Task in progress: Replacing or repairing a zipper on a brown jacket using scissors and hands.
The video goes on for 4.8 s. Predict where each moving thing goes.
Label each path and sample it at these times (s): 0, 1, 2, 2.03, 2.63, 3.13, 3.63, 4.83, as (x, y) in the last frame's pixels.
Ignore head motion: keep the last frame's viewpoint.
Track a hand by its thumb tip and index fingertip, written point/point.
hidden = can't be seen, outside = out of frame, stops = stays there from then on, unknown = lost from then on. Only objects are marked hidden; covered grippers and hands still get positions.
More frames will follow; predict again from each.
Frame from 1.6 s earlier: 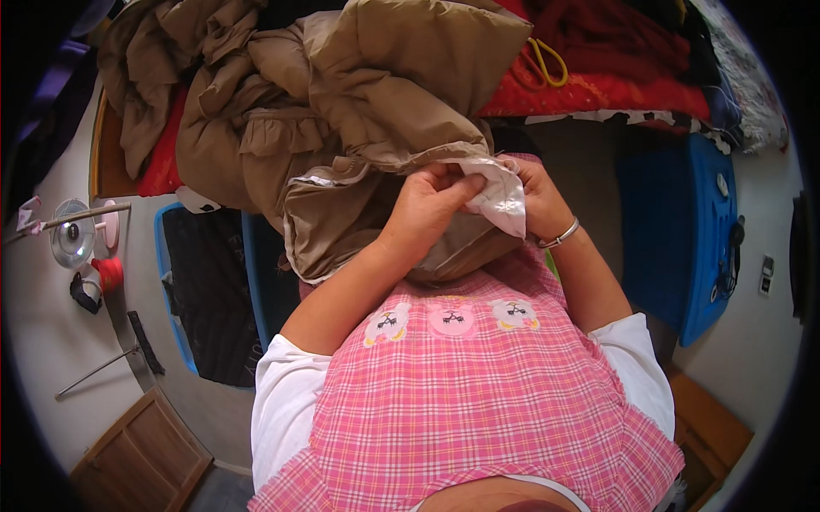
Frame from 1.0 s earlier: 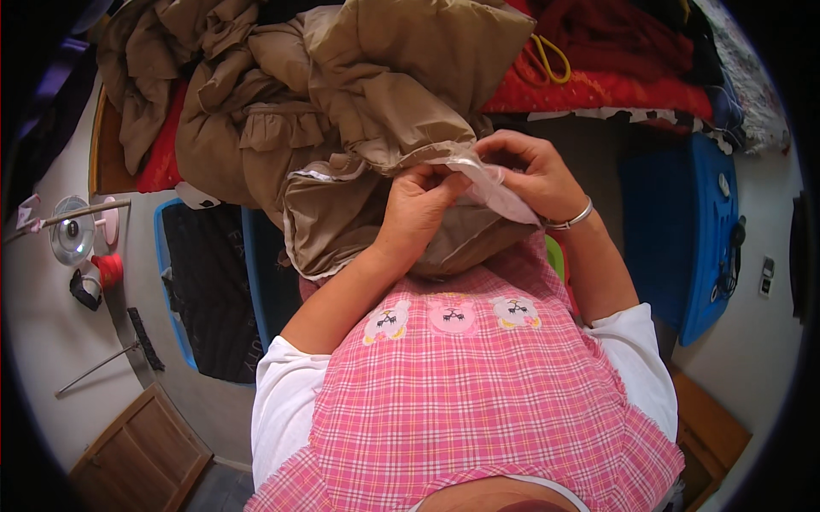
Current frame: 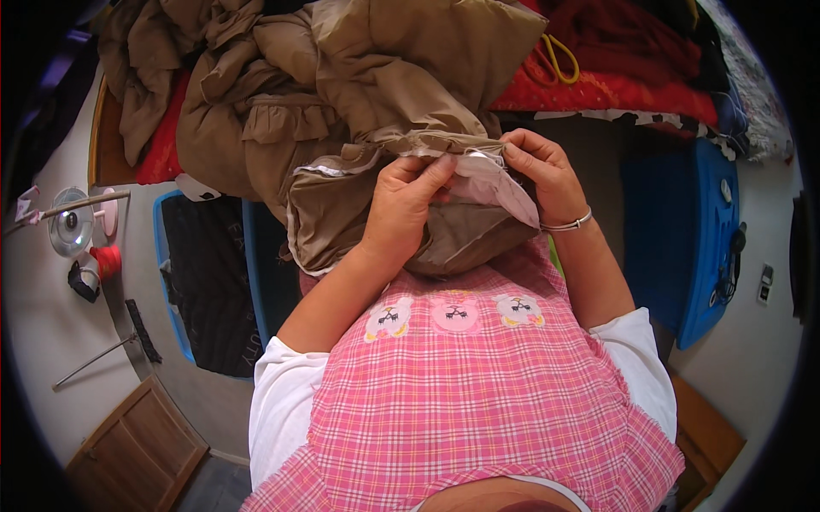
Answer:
left hand: (447, 160)/(455, 156) (450, 187)/(454, 182) (440, 181)/(448, 176) (439, 181)/(447, 176) (455, 211)/(461, 210) (421, 166)/(402, 132) (432, 147)/(427, 140) (458, 161)/(441, 136)
right hand: (504, 148)/(496, 150) (491, 134)/(483, 136) (472, 151)/(467, 154) (472, 152)/(467, 154) (487, 138)/(480, 139) (541, 97)/(529, 96) (551, 91)/(539, 89) (520, 125)/(494, 118)

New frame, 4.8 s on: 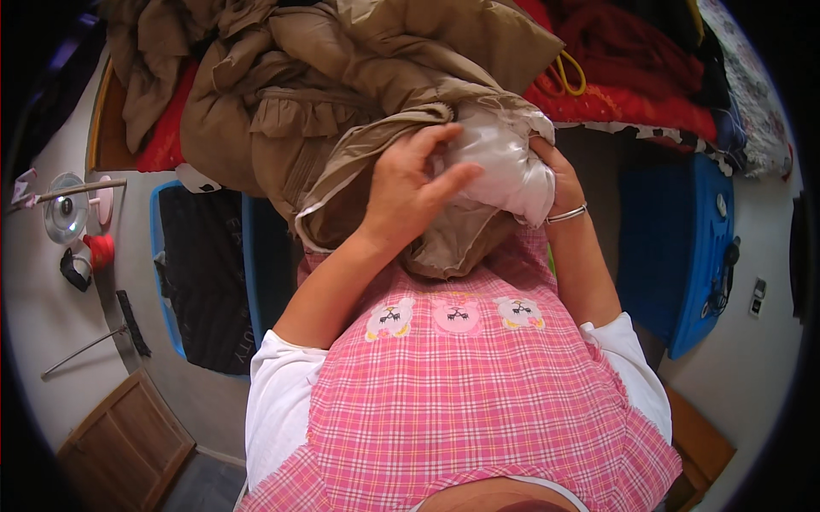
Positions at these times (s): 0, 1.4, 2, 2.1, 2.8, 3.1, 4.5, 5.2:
brown padded jacket: (379, 105) (381, 109) (378, 105) (377, 103) (335, 118) (350, 121) (368, 116) (393, 142)
left hand: (469, 165)/(452, 139) (466, 160)/(467, 165) (417, 156)/(407, 139) (416, 155)/(414, 148) (392, 217)/(382, 211) (333, 251)/(320, 252) (422, 185)/(415, 175) (341, 215)/(352, 220)
right hand: (528, 134)/(502, 125) (538, 129)/(502, 118) (543, 137)/(530, 113) (551, 142)/(556, 98) (438, 172)/(453, 161) (538, 165)/(566, 166) (448, 180)/(465, 175) (526, 202)/(521, 200)

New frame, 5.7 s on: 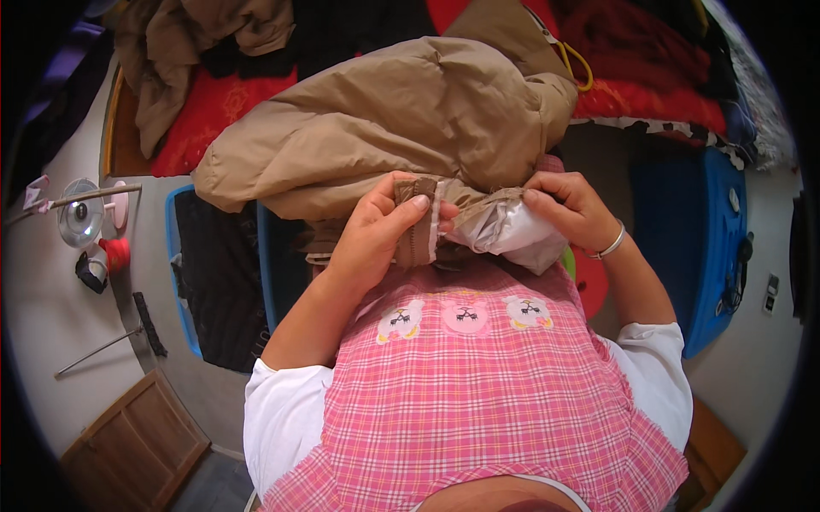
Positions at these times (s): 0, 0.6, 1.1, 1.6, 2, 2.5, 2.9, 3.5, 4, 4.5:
brown padded jacket: (410, 141) (396, 136) (392, 137) (392, 142) (387, 148) (385, 141) (381, 141) (378, 139) (386, 141) (396, 142)
brown zipper strip: (425, 230) (433, 206) (440, 209) (452, 168) (458, 151) (418, 141) (412, 140) (446, 160) (456, 209) (545, 164)
left hand: (425, 198)/(432, 179) (420, 165)/(442, 170) (428, 186)/(437, 184) (435, 199)/(443, 201) (415, 195)/(431, 199) (397, 154)/(425, 151) (396, 142)/(422, 131) (413, 132)/(435, 129) (436, 190)/(438, 184) (337, 179)/(339, 193)
right hand: (530, 201)/(524, 202) (447, 216)/(460, 203) (455, 197)/(458, 202) (546, 98)/(535, 110) (636, 62)/(617, 49) (475, 189)/(459, 192) (424, 228)/(432, 235) (436, 208)/(427, 213) (479, 205)/(476, 213) (618, 167)/(623, 181)

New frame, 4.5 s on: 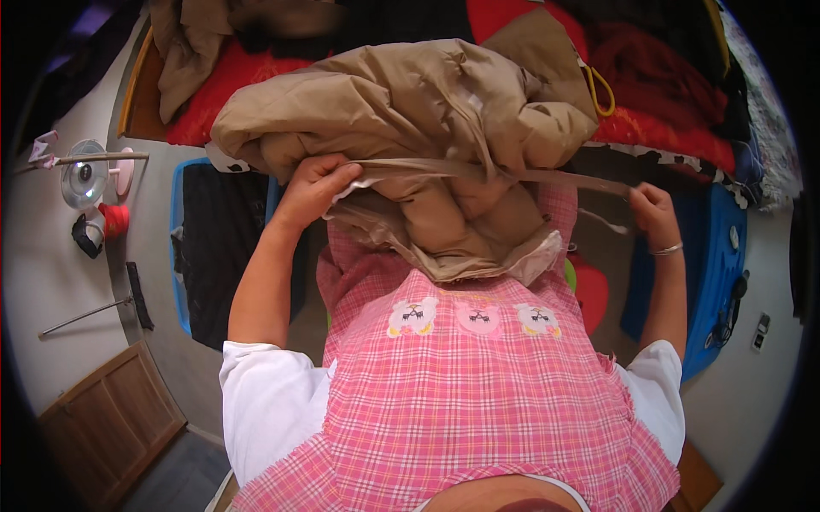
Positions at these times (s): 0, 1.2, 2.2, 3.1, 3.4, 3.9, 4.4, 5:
brown zipper strip: (564, 179) (506, 247) (716, 117) (467, 160) (422, 168) (396, 174) (389, 172) (370, 179)
left hand: (359, 168)/(359, 182) (472, 239)/(481, 229) (467, 151)/(464, 127) (367, 189)/(378, 203) (351, 196)/(362, 213) (338, 197)/(353, 215) (329, 190)/(348, 212) (357, 178)/(363, 132)
right hand: (630, 192)/(633, 205) (515, 241)/(514, 239) (760, 190)/(736, 158) (555, 158)/(548, 169) (486, 193)/(489, 182) (431, 178)/(427, 163) (426, 174)/(428, 170) (423, 216)/(415, 190)

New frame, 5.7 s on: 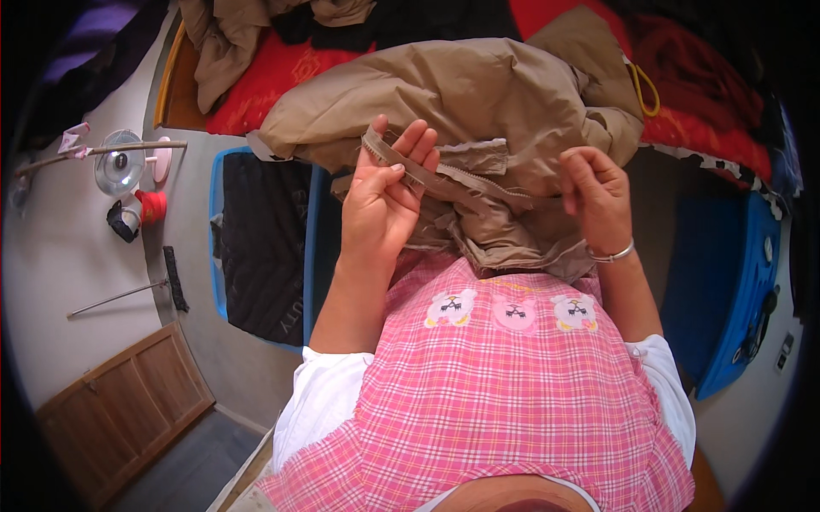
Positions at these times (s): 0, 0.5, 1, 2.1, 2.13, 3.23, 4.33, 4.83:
brown zipper strip: (433, 180) (444, 168) (451, 168) (449, 168) (448, 167) (498, 189) (528, 167) (497, 166)
left hand: (403, 170)/(386, 119) (416, 148)/(438, 120) (398, 142)/(419, 115) (414, 152)/(413, 129) (420, 153)/(419, 130) (454, 253)/(459, 258) (495, 209)/(500, 208) (472, 195)/(478, 194)
right hand: (565, 159)/(555, 164) (482, 193)/(482, 183) (515, 193)/(515, 169) (501, 202)/(499, 185) (493, 204)/(489, 188) (524, 145)/(507, 143) (525, 187)/(510, 188) (558, 176)/(555, 198)

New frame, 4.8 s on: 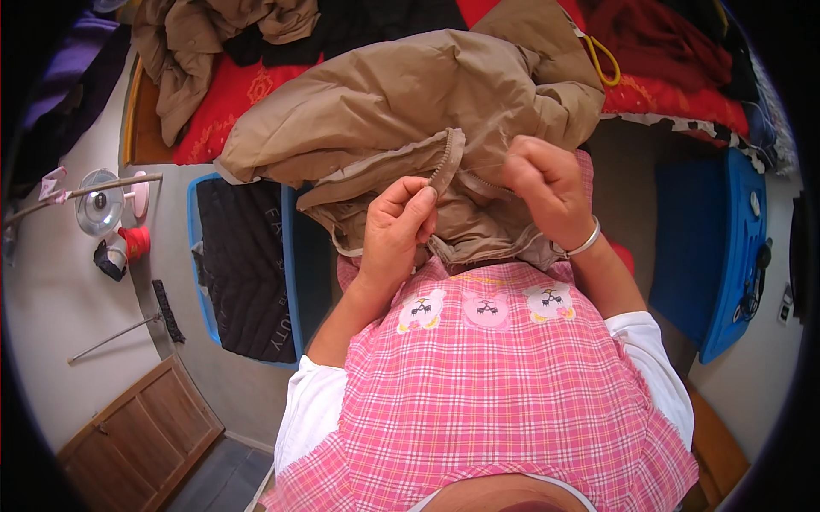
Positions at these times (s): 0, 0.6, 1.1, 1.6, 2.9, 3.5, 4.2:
brown zipper strip: (451, 159) (461, 171) (459, 160) (493, 161) (453, 182) (468, 179) (469, 165)
left hand: (430, 191)/(436, 190) (428, 217)/(435, 220) (460, 208)/(468, 206) (460, 234)/(467, 239) (442, 189)/(447, 215) (424, 226)/(422, 251) (446, 190)/(460, 197)
right hand: (512, 160)/(514, 183) (460, 181)/(446, 184) (464, 177)/(457, 181) (503, 142)/(492, 113) (472, 174)/(463, 169) (510, 134)/(506, 142) (515, 140)/(514, 155)

